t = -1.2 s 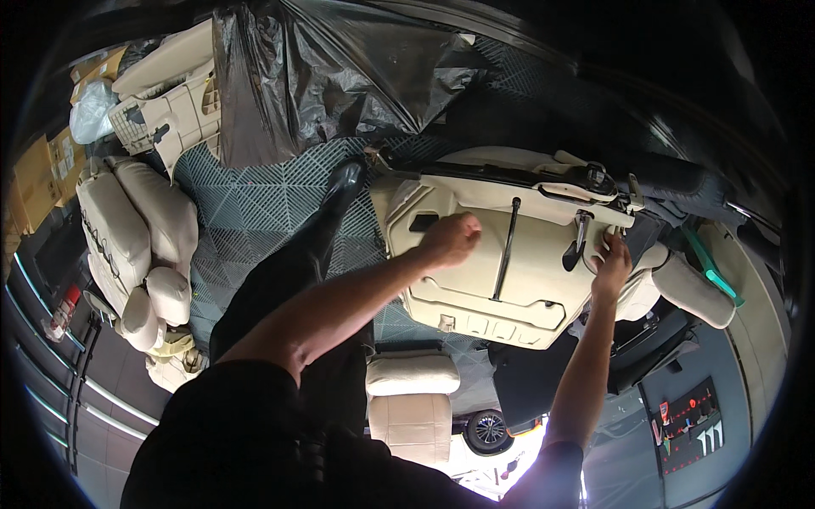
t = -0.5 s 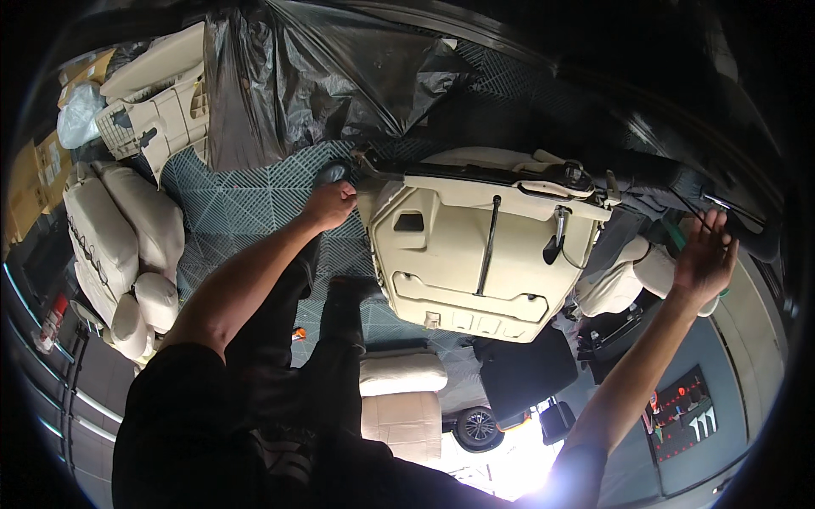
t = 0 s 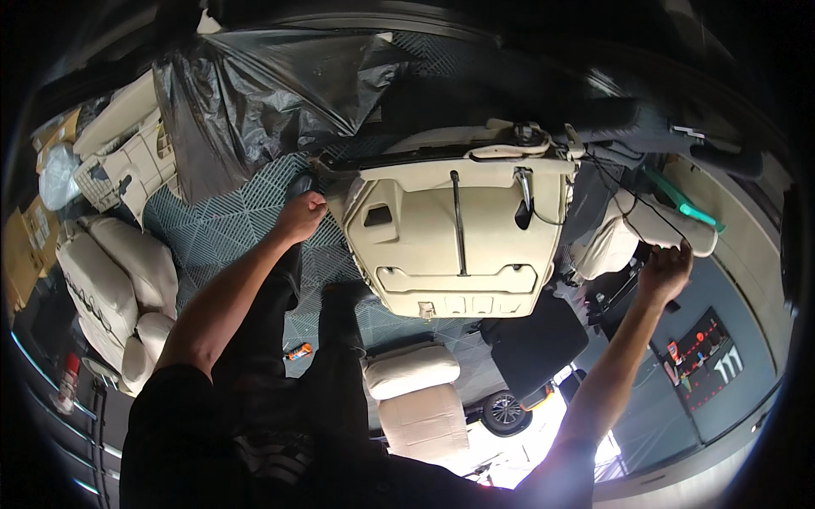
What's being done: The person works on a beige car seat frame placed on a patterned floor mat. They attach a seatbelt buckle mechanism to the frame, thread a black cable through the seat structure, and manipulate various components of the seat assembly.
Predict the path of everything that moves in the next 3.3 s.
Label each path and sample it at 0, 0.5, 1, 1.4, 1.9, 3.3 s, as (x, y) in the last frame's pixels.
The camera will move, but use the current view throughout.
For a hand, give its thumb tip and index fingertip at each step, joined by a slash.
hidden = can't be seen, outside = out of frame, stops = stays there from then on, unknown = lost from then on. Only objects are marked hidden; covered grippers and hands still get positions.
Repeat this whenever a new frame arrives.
thin black cable: (633, 196) (559, 180) (591, 232) (535, 253) (511, 290) (529, 241)
left hand: (325, 206)/(322, 204) (392, 199)/(387, 193) (389, 213)/(382, 206) (400, 228)/(393, 220) (478, 239)/(479, 226) (562, 163)/(563, 141)
right hand: (680, 245)/(677, 236) (535, 186)/(536, 180) (631, 332)/(628, 331) (596, 397)/(592, 400) (534, 436)/(541, 433) (484, 197)/(487, 178)

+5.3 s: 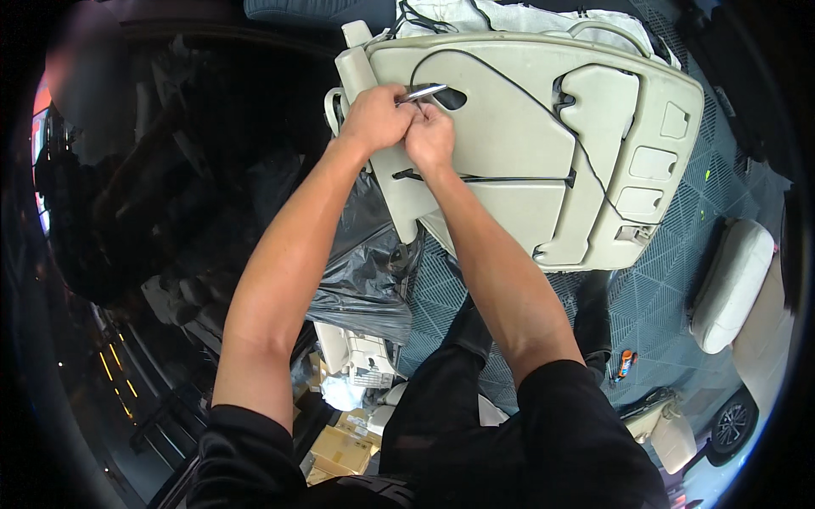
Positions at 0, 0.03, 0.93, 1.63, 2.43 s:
thin black cable: (530, 97) (527, 97) (687, 272) (582, 328) (490, 235)
left hand: (399, 104)/(400, 96) (395, 106)/(395, 93) (510, 220)/(514, 218) (422, 133)/(425, 128) (436, 143)/(423, 124)
right hand: (408, 107)/(400, 110) (406, 112)/(400, 119) (749, 347)/(731, 378) (662, 392)/(651, 403) (433, 139)/(421, 106)

